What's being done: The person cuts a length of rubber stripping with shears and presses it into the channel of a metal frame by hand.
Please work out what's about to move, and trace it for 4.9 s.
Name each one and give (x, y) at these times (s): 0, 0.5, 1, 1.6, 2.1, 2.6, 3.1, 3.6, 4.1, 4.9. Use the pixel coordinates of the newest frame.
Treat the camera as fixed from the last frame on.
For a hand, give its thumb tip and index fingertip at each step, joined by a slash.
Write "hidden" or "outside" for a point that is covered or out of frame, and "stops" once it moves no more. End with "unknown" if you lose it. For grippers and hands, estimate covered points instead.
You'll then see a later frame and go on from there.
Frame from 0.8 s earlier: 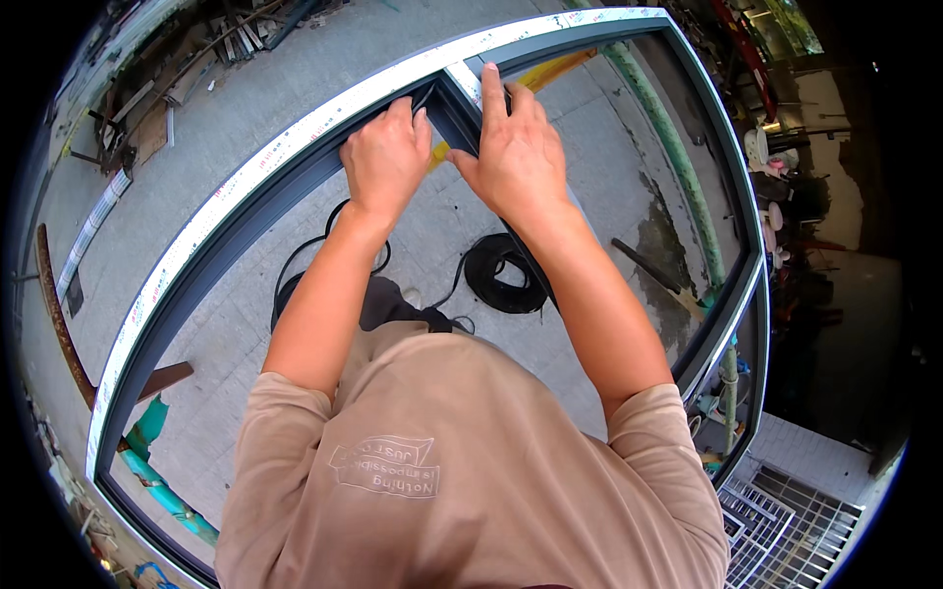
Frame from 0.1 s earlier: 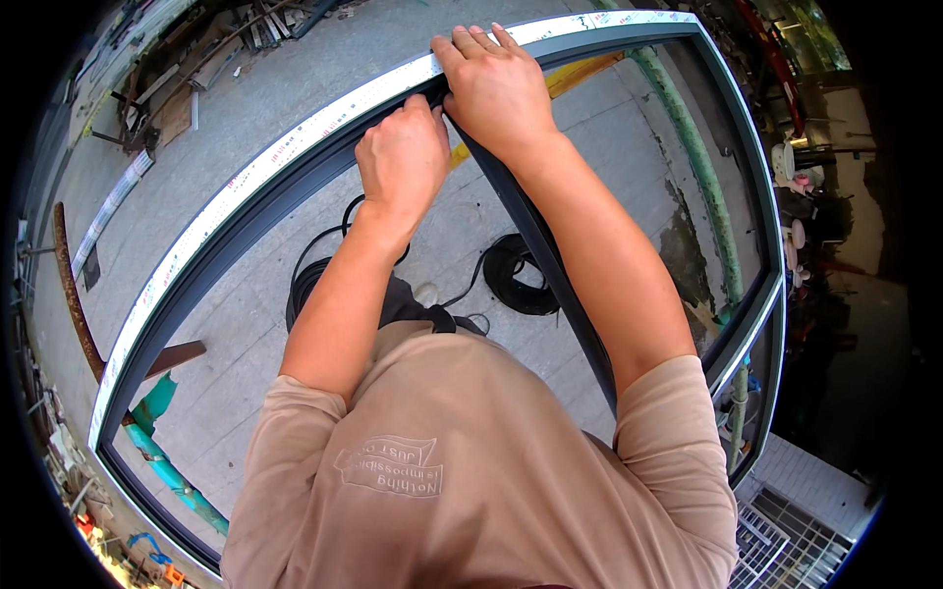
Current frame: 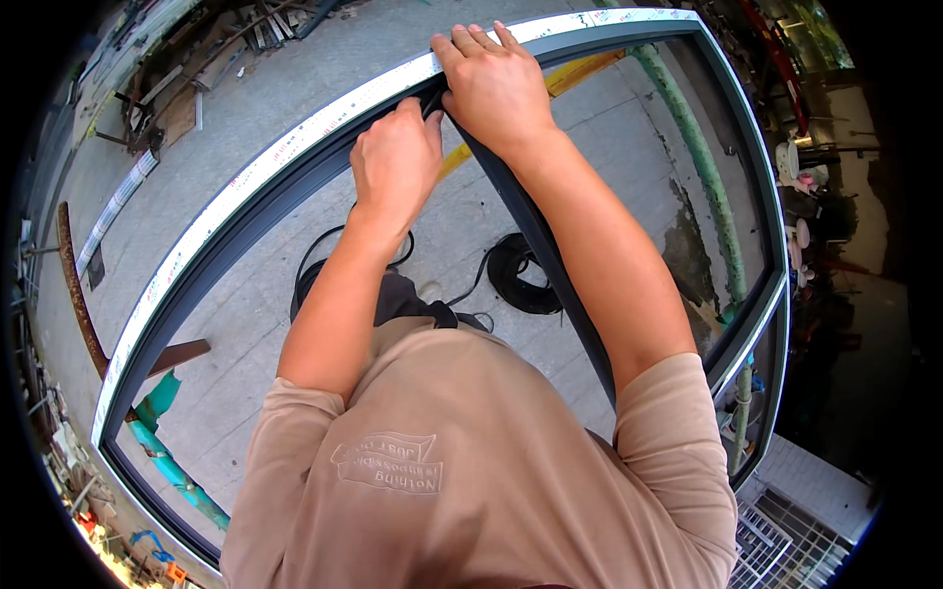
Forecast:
black rubber sealing strip: (430, 103) (399, 108) (398, 111) (381, 121) (391, 118) (394, 116) (358, 227) (344, 226) (344, 227) (325, 220)
left hand: (437, 118)/(416, 122) (392, 129)/(376, 124) (396, 127)/(382, 120) (388, 128)/(370, 122) (385, 139)/(386, 113) (380, 133)/(391, 114) (378, 135)/(387, 112) (374, 125)/(387, 108) (374, 128)/(379, 73) (371, 114)/(358, 69)
right hand: (455, 79)/(442, 39) (446, 74)/(441, 41) (435, 78)/(430, 59) (473, 133)/(506, 70) (475, 132)/(498, 69) (478, 129)/(496, 73) (361, 200)/(367, 177) (332, 185)/(315, 171) (349, 156)/(318, 175) (324, 148)/(307, 177)

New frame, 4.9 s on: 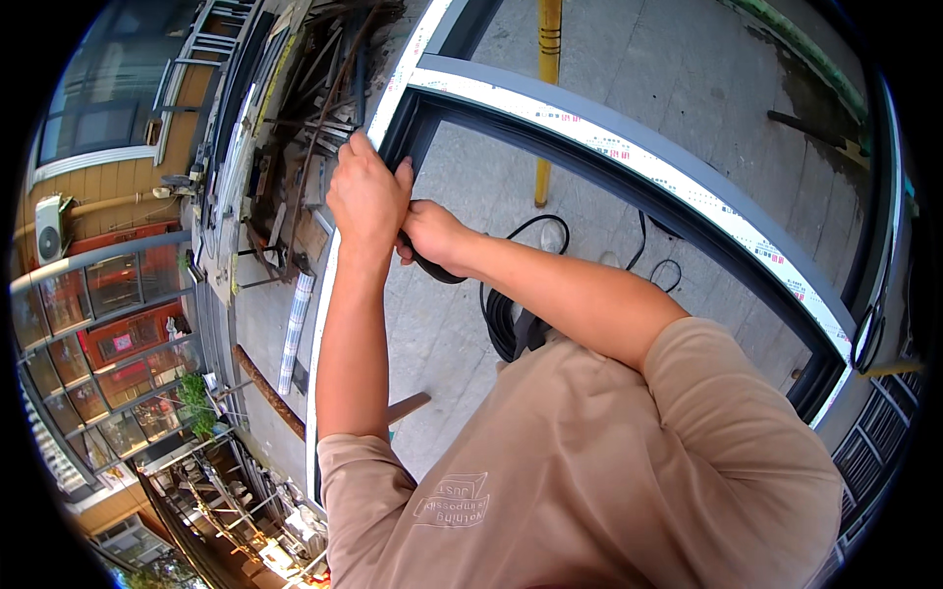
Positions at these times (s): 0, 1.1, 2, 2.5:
black rubber sealing strip: (421, 261) (412, 230) (437, 247) (427, 151)
left hand: (401, 166)/(363, 147) (408, 147)/(366, 149) (432, 138)/(394, 137) (430, 160)/(384, 122)
right hand: (386, 212)/(388, 238) (433, 199)/(435, 175) (511, 114)/(515, 49) (508, 119)/(511, 45)

